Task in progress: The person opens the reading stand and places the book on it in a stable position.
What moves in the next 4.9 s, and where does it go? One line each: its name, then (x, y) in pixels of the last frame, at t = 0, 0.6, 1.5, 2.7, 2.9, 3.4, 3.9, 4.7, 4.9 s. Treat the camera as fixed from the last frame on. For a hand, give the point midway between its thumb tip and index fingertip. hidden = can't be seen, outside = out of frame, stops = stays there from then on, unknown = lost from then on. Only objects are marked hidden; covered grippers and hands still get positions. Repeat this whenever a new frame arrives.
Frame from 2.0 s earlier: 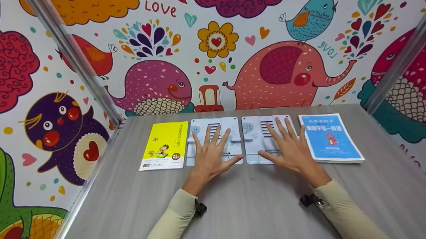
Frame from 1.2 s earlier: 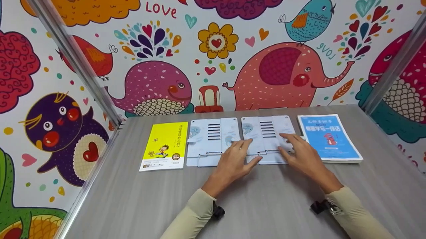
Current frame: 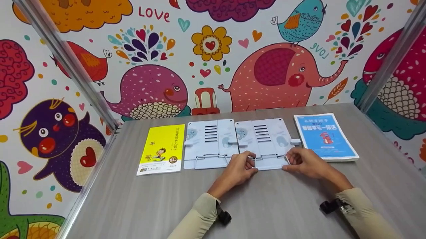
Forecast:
pale blue folding reading stand: (263, 143) (265, 144) (268, 144) (268, 144) (269, 143) (271, 138) (271, 138) (270, 134) (270, 134)
left hand: (257, 167) (256, 170) (251, 155) (247, 148) (246, 145) (242, 137) (242, 136) stops
right hand: (285, 169) (287, 171) (295, 151) (289, 145) (290, 143) (300, 135) (298, 134) stops

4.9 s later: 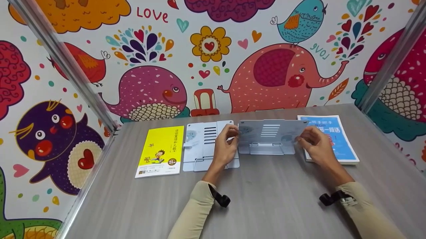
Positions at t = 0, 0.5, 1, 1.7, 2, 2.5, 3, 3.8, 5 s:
pale blue folding reading stand: (270, 136) (268, 139) (266, 141) (262, 144) (262, 145) (258, 146) (259, 147) (260, 147) (267, 145)
left hand: (239, 136) (238, 140) (239, 139) (245, 127) (270, 147) (264, 151) (261, 150) (255, 144) (266, 149)
right hand: (297, 138) (299, 148) (294, 159) (284, 166) (280, 167) (269, 168) (277, 164) (280, 164) (279, 161)

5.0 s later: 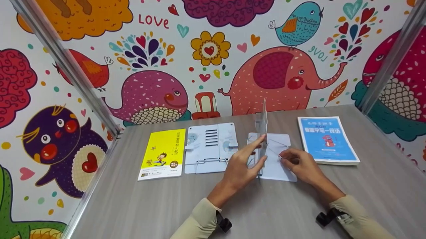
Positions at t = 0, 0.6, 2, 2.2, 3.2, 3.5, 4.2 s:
pale blue folding reading stand: (267, 146) (274, 143) (274, 143) (274, 143) (275, 142) stops
left hand: (266, 150) (270, 160) (259, 147) (259, 147) (258, 152) stops
right hand: (280, 162) (281, 162) (268, 168) (269, 168) (272, 163) (277, 161) (286, 160)

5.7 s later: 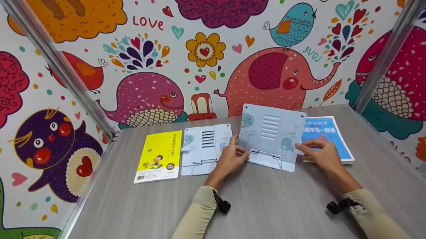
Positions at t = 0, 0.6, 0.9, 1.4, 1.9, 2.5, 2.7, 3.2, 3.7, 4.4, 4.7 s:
pale blue folding reading stand: (270, 137) (270, 137) (270, 137) (270, 135) (271, 134) (275, 127) stops
left hand: (244, 146) (245, 148) (246, 150) (246, 151) (248, 150) (260, 149) (280, 163) (306, 164) (305, 155) (310, 155) (310, 156)
right hand: (297, 149) (301, 145) (304, 143) (298, 142) (297, 141) (313, 133) (332, 132) (335, 140) (337, 142) (349, 144) (346, 142)

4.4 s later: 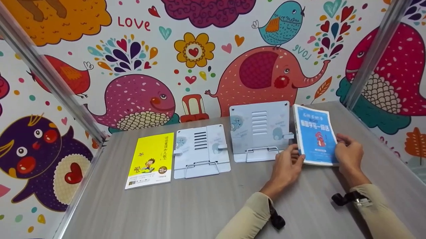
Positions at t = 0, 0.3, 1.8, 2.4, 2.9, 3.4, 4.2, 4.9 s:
blue book: (316, 135) (317, 132) (272, 134) (268, 123) (268, 120) (266, 125) (263, 126) (262, 126)
left hand: (303, 153) (302, 154) (249, 157) (243, 145) (246, 140) (245, 143) (242, 142) (241, 142)
right hand: (340, 141) (338, 139) (293, 141) (289, 129) (291, 124) (289, 128) (284, 131) (283, 132)

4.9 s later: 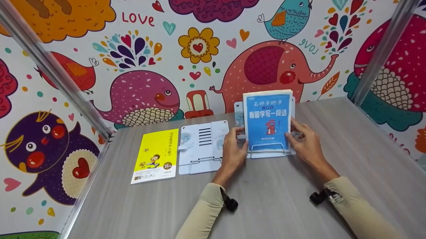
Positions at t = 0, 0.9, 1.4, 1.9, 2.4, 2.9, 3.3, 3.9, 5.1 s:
left hand: (246, 138) (244, 138) (242, 138) (240, 142) (242, 143) (229, 147) (200, 158) (195, 170) (195, 175)
right hand: (288, 128) (288, 128) (287, 129) (289, 128) (290, 127) (268, 134) (229, 159) (221, 166) (223, 173)

